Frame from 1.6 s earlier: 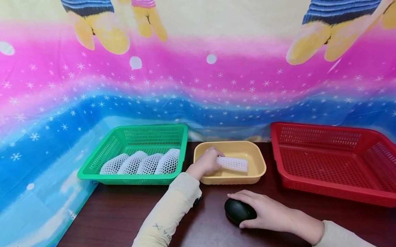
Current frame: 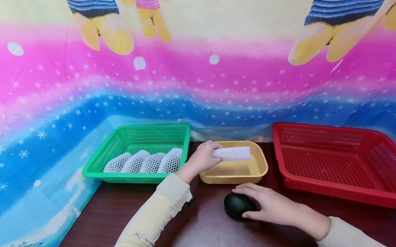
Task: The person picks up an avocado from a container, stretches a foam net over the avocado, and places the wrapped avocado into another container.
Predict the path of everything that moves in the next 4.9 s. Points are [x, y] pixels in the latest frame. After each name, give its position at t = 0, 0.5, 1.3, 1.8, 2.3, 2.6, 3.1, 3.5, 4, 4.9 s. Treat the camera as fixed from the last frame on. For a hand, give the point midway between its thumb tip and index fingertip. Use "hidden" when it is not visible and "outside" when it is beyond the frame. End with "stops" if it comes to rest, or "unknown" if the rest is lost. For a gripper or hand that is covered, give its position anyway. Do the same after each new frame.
white foam net sleeve: [231, 153] [229, 155] [223, 163] [221, 174] [216, 182] [216, 182] [214, 184] [214, 184] [208, 193] [214, 189]
left hand: [225, 155] [222, 157] [217, 165] [218, 177] [214, 179] [209, 181] [205, 181] [209, 187] [212, 185] [214, 186]
right hand: [239, 204] [245, 193] [249, 171] [242, 181] [235, 191] [239, 194] [241, 196] [230, 191] [227, 199] [231, 200]

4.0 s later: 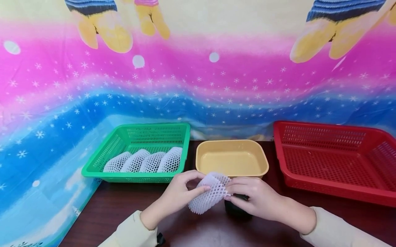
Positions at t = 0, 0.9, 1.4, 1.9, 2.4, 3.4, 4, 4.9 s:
white foam net sleeve: [209, 193] [214, 189] [213, 189] [201, 184] [195, 186] [198, 191] [199, 191] [204, 196]
dark green avocado: [239, 207] [239, 207] [239, 207] [239, 207] [239, 207] [242, 206] [245, 199] [237, 191]
left hand: [213, 184] [214, 186] [216, 194] [202, 189] [196, 191] [198, 196] [199, 196] [206, 201]
right hand: [227, 199] [231, 200] [229, 200] [230, 188] [239, 201] [240, 208] [243, 201] [236, 193]

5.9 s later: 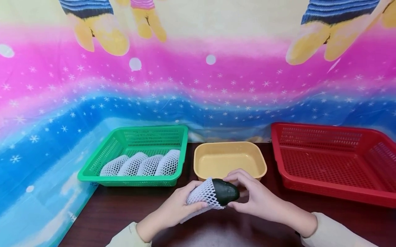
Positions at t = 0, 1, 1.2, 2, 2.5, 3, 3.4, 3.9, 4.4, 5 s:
white foam net sleeve: [204, 197] [218, 195] [219, 196] [218, 191] [221, 195] [221, 196] [220, 196] [215, 189] [211, 183] [192, 170]
dark green avocado: [222, 193] [221, 194] [221, 195] [219, 191] [219, 195] [220, 196] [219, 196] [214, 189] [210, 183] [191, 171]
left hand: [210, 196] [225, 196] [218, 197] [219, 192] [222, 195] [223, 195] [223, 196] [217, 190] [213, 184] [194, 171]
right hand: [227, 195] [232, 196] [234, 195] [241, 193] [241, 200] [241, 201] [239, 201] [235, 193] [234, 193] [243, 191]

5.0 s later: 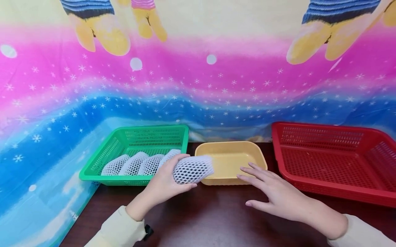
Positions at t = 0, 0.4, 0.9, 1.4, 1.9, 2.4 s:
white foam net sleeve: [193, 169] [166, 157] [143, 151] [136, 152] [139, 155] [138, 154]
dark green avocado: [192, 170] [165, 158] [142, 152] [135, 153] [138, 156] [138, 155]
left hand: [195, 170] [167, 158] [144, 150] [135, 153] [138, 155] unknown
right hand: [243, 190] [249, 188] [256, 186] unknown

